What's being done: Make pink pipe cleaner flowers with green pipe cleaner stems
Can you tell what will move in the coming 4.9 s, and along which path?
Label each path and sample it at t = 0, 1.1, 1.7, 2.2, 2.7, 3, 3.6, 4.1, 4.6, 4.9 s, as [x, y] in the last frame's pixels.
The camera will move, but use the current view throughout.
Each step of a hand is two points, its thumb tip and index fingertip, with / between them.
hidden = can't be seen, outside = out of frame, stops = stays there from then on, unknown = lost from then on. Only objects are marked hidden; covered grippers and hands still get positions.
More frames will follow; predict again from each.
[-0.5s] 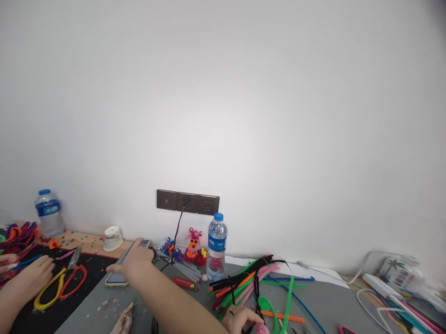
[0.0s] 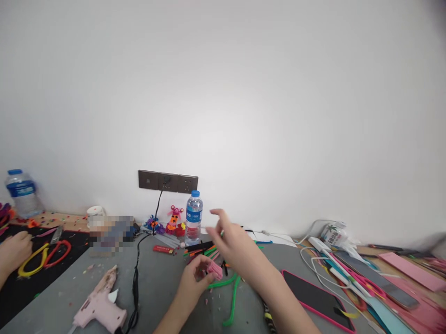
rolled pink pipe cleaner flower: hidden [217, 277] [218, 276] [218, 278] [217, 278] [216, 277] [211, 272] [208, 269] [211, 274] [212, 274]
green pipe cleaner with coiled end: [224, 283] [224, 283] [224, 283] [224, 283] [224, 283] [224, 283] [224, 283] [224, 283] [231, 280] [232, 277]
right hand: [207, 229]/[206, 217] [218, 280]/[216, 278] [218, 282]/[219, 265] [218, 283]/[219, 278] [218, 282]/[222, 280] [218, 279]/[220, 279] [224, 267]/[218, 260] [229, 265]/[225, 267] [235, 261]/[231, 255] [229, 258]/[225, 255]

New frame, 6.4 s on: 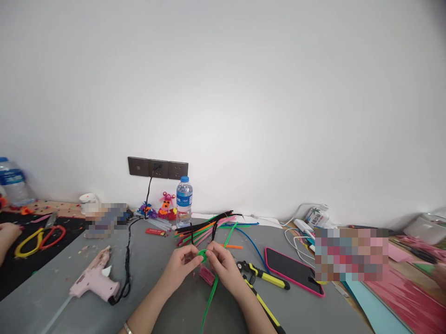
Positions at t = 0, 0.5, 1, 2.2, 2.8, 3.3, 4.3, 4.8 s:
rolled pink pipe cleaner flower: [206, 276] [206, 276] [206, 276] [206, 276] hidden hidden [204, 264] [192, 243]
green pipe cleaner with coiled end: [213, 289] [216, 282] [196, 283] [208, 293] [204, 283] [196, 282] [230, 299] [210, 290]
left hand: [204, 256]/[198, 264] [206, 258]/[200, 267] [199, 247]/[193, 259] [206, 259]/[202, 267] [204, 255]/[198, 265] [204, 252]/[199, 262] [206, 270]/[210, 260] [191, 243]/[183, 243]
right hand: [207, 250]/[210, 262] [212, 245]/[212, 252] [204, 254]/[209, 260] [203, 264]/[208, 266] [202, 260]/[205, 264] [201, 262]/[206, 262] [219, 265]/[222, 270] [204, 268]/[210, 266]

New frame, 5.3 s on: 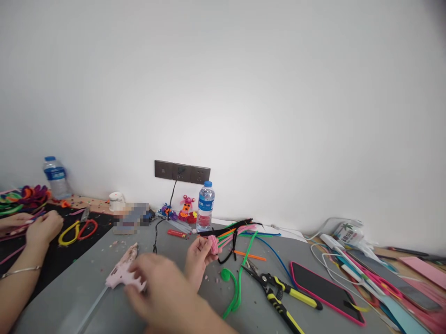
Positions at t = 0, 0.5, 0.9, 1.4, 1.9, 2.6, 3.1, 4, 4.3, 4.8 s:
pink hot glue gun: [123, 270] [125, 256] [202, 228] [253, 255] [250, 261] [245, 263] stops
left hand: [212, 239]/[206, 250] [206, 236]/[207, 240] unknown
right hand: [128, 290]/[124, 274] [128, 280]/[133, 253] [201, 231]/[188, 232] [253, 262]/[236, 261] [250, 271]/[238, 278] [245, 274]/[236, 284] [246, 272]/[234, 283] [243, 276]/[234, 286] [244, 274]/[236, 286] [243, 276]/[238, 293]

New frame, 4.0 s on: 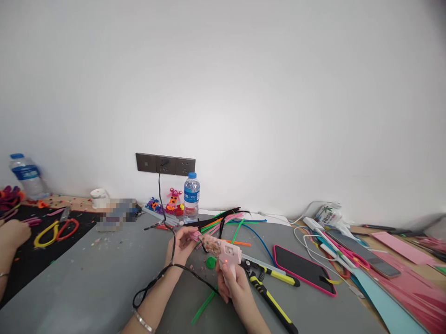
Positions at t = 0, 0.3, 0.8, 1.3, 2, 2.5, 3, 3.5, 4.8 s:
right hand: [223, 264]/[217, 274] [224, 262]/[219, 274] [224, 264]/[221, 280] [221, 267]/[221, 285] [222, 265]/[222, 286] [219, 267]/[222, 289] [226, 264]/[221, 281] [229, 263]/[221, 276] [227, 262]/[220, 272]

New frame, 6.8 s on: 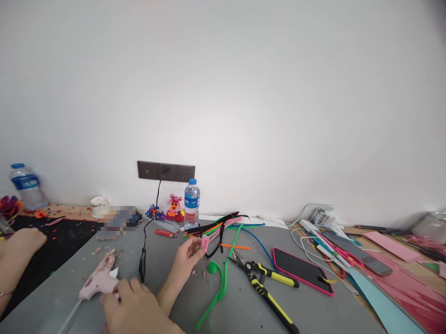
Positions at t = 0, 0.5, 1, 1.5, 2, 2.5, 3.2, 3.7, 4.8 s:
green pipe cleaner with coiled end: [220, 290] [220, 290] [214, 280] [222, 257] [214, 261] [222, 272] [216, 276] [218, 273] [210, 266]
left hand: [207, 248]/[205, 244] [203, 243]/[203, 237] [207, 245]/[207, 241] [213, 251]/[214, 247] [210, 249]/[211, 245] [213, 253]/[214, 252] [207, 245]/[209, 243] stops
right hand: [104, 325]/[105, 300] [216, 265]/[212, 261] [214, 259]/[215, 255] [216, 241]/[219, 246] [216, 241]/[216, 244] [222, 239]/[225, 241] [214, 245]/[216, 250] [216, 245]/[216, 246] [216, 241]/[216, 246]

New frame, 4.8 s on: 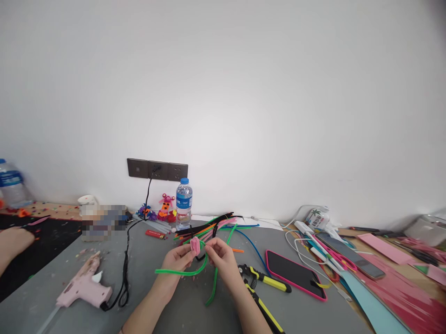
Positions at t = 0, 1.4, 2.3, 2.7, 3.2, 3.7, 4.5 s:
green pipe cleaner with coiled end: [199, 271] [197, 286] [199, 283] stops
left hand: [198, 250]/[199, 246] [196, 249]/[195, 244] [197, 252]/[193, 246] [200, 259]/[202, 252] stops
right hand: [206, 245]/[207, 249] [203, 260]/[205, 266] [204, 255]/[207, 263] [205, 253]/[209, 260] [203, 257]/[201, 250] [203, 255]/[201, 252] [203, 253]/[202, 252]

